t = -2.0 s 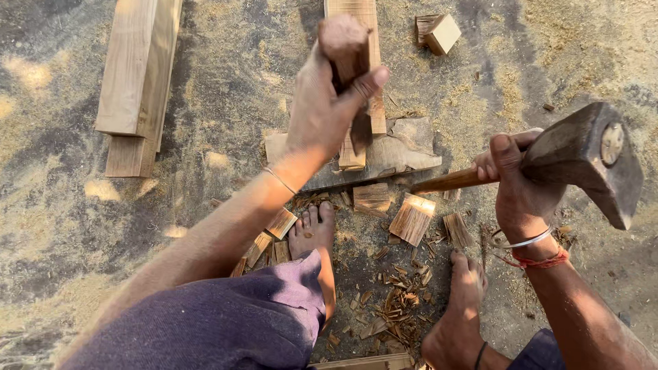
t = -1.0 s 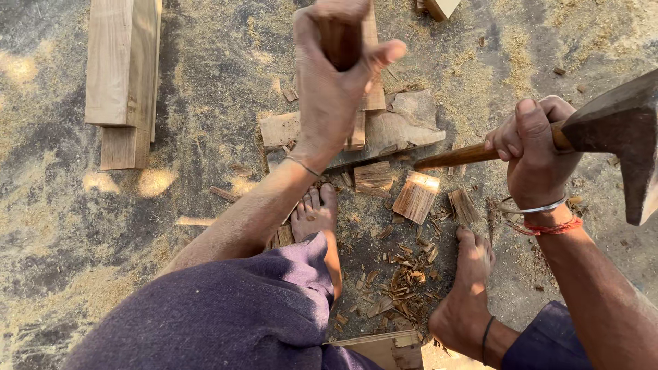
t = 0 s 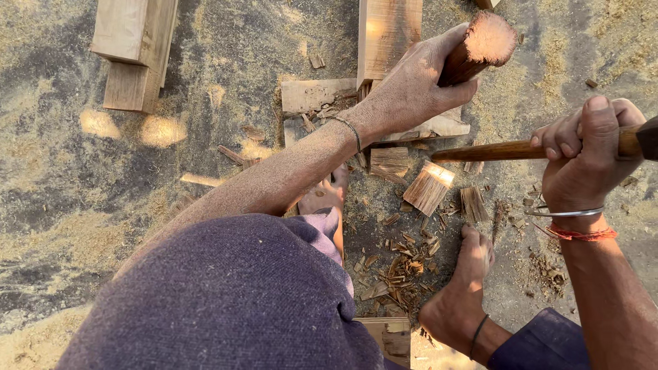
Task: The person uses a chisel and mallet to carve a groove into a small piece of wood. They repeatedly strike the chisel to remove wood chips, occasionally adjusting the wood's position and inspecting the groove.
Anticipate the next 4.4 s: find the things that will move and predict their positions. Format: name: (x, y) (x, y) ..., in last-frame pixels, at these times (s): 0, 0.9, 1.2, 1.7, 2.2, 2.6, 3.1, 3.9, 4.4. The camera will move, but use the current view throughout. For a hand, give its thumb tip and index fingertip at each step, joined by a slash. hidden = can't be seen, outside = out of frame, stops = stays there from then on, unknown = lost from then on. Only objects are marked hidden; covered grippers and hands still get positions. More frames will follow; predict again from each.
wooden-handled chisel: (468, 60) (427, 62) (396, 70) (385, 70) (366, 88) (367, 78) (370, 60) (318, 24) (319, 37)
iron adze hammer with wooden handle: (617, 144) (604, 125) (605, 41) outside (522, 38) (461, 82) (574, 99) (548, 101) (545, 99)
left hand: (480, 85)/(481, 43) (458, 81)/(445, 60) (425, 89)/(412, 89) (409, 90)/(402, 95) (391, 103)/(387, 100) (371, 114)/(368, 100) (407, 68)/(398, 66) (356, 37)/(346, 32) (359, 48)/(352, 40)
right hand: (596, 99)/(588, 135) (515, 109)/(522, 136) (525, 90)/(502, 93) (533, 30)/(513, 56) (464, 94)/(457, 63) (441, 145)/(442, 98) (491, 129)/(484, 95) (474, 141)/(471, 110) (471, 141)/(465, 111)

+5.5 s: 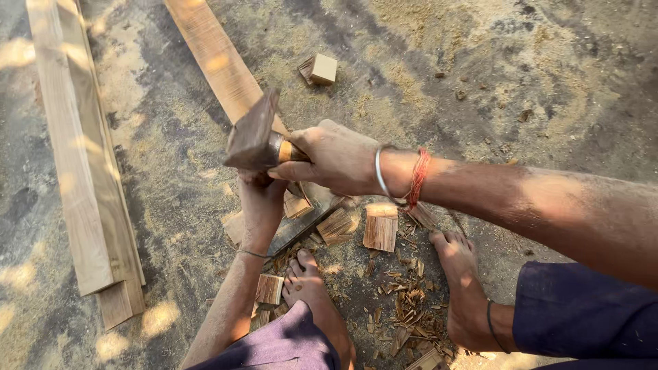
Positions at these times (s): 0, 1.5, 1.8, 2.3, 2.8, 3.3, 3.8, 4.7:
iron adze hammer with wooden handle: (262, 142) (304, 134) (279, 160) (303, 170) (286, 177) (294, 172) (272, 174) (273, 176)
left hand: (285, 172)/(282, 168) (279, 203)/(274, 197) (278, 209)/(274, 201) (300, 203)/(293, 189) (287, 210)/(282, 203) (283, 227)/(280, 236) (277, 214)/(276, 211) (286, 209)/(282, 199)
right hand: (273, 178)/(289, 162) (317, 223)/(299, 191) (293, 204)/(294, 184) (301, 209)/(306, 183) (303, 216)/(304, 189) (312, 218)/(303, 191) (289, 209)/(291, 191) (302, 216)/(313, 194)

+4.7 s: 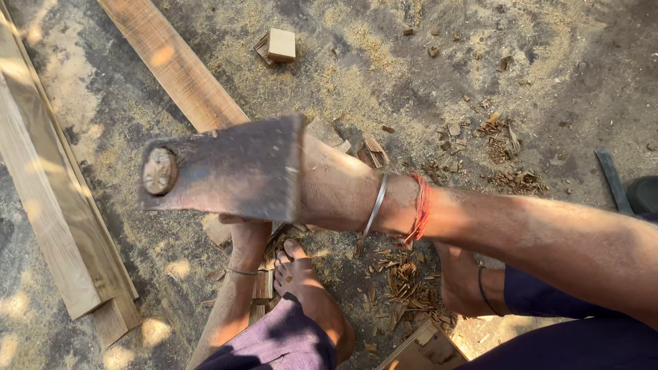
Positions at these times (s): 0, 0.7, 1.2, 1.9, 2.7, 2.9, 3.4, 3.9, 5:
iron adze hammer with wooden handle: (228, 175) (258, 139) (211, 136) (214, 159) (223, 143) (239, 152) (245, 161) (246, 147) (240, 144)
left hand: (267, 200)/(260, 190) (245, 177)/(236, 169) (246, 198)/(234, 191) (256, 197)/(245, 187) (251, 189)/(244, 182) (258, 181)/(251, 173) (265, 179)/(255, 165) (272, 176)/(267, 167) (263, 181)/(258, 175)
right hand: (265, 213)/(278, 186) (253, 197)/(242, 168) (261, 231)/(238, 185) (251, 216)/(245, 173) (270, 198)/(252, 172) (250, 192)/(263, 168) (256, 197)/(276, 172) (244, 182)/(266, 165) (244, 184)/(276, 166)

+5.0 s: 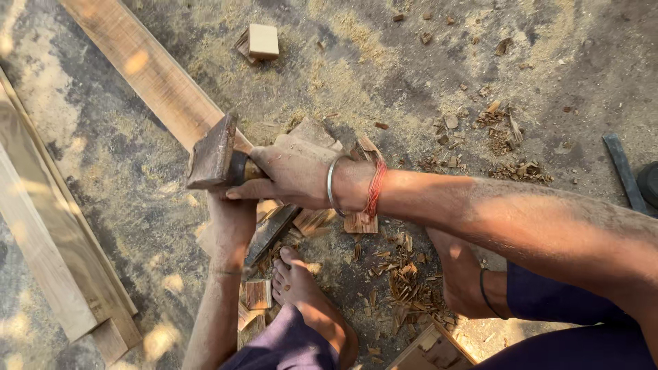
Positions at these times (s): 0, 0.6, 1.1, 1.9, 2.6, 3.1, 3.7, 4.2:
wooden-handled chisel: hidden (190, 198) hidden hidden (205, 196) hidden hidden hidden
iron adze hammer with wooden handle: (220, 156) (224, 154) (186, 152) (215, 167) (227, 149) (230, 161) (221, 159) (228, 174)
left hand: (254, 186)/(248, 180) (237, 188)/(228, 182) (249, 197)/(244, 196) (254, 193)/(248, 183) (245, 189)/(237, 177) (261, 185)/(259, 178) (258, 190)/(255, 182) (261, 205)/(251, 196)
right hand: (227, 200)/(262, 175) (227, 211)/(228, 178) (220, 220)/(222, 188) (228, 218)/(232, 186) (229, 205)/(226, 178) (235, 205)/(262, 181) (232, 214)/(243, 188) (263, 220)/(255, 187)

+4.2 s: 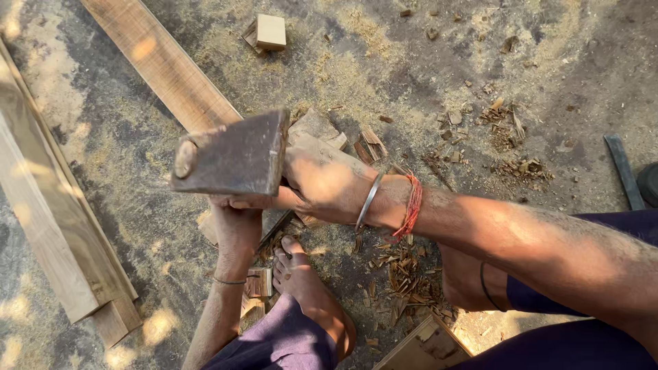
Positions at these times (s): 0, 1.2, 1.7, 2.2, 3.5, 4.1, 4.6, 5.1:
wooden-handled chisel: hidden (243, 134) (261, 135) (251, 162) (185, 149) (241, 112) (239, 102) (245, 106)
iron adze hammer with wooden handle: (234, 159) (298, 96) (285, 108) (268, 139) (396, 89) (370, 75) (285, 70) (315, 78)
left hand: (263, 196)/(254, 186) (265, 133)/(259, 133) (284, 141)/(276, 138) (272, 157)/(268, 154) (204, 131)/(206, 132) (260, 112)/(246, 97) (259, 109)/(248, 99) (268, 115)/(259, 104)
right hand: (268, 206)/(261, 173) (266, 161)/(276, 145) (252, 160)/(260, 142) (265, 182)/(255, 157) (337, 105)/(351, 108) (315, 105)/(342, 119) (247, 83)/(283, 99) (300, 7)/(322, 51)

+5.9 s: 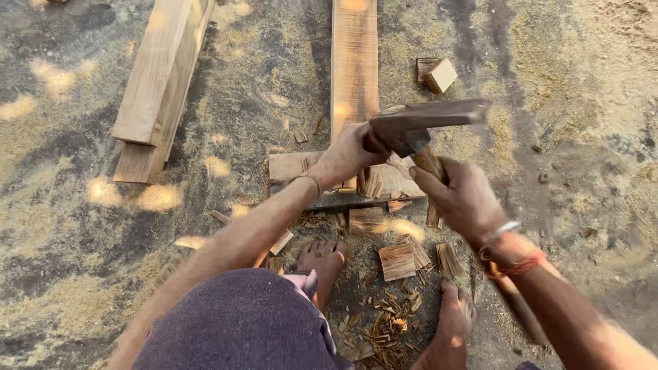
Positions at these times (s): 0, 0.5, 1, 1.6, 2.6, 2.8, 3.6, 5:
wooden-handled chisel: (372, 142) (335, 141) (304, 111) (339, 114) (342, 114) (344, 120) (373, 118) (380, 142)
iron adze hammer with wooden handle: (419, 142) (530, 224) (538, 195) (544, 203) (545, 203) (546, 203) (518, 116) (454, 129)
left hand: (394, 155)/(390, 136) (357, 142)/(346, 133) (332, 121)/(326, 128) (372, 118)/(361, 121) (378, 122)/(363, 126) (378, 124)/(366, 128) (396, 131)/(390, 115) (397, 153)/(396, 135)
right hand: (426, 171)/(439, 195) (464, 203)/(468, 219) (478, 184)/(481, 204) (480, 187)/(484, 209) (482, 186)/(482, 208) (485, 184)/(486, 207) (488, 155)/(475, 169) (444, 169)/(449, 188)

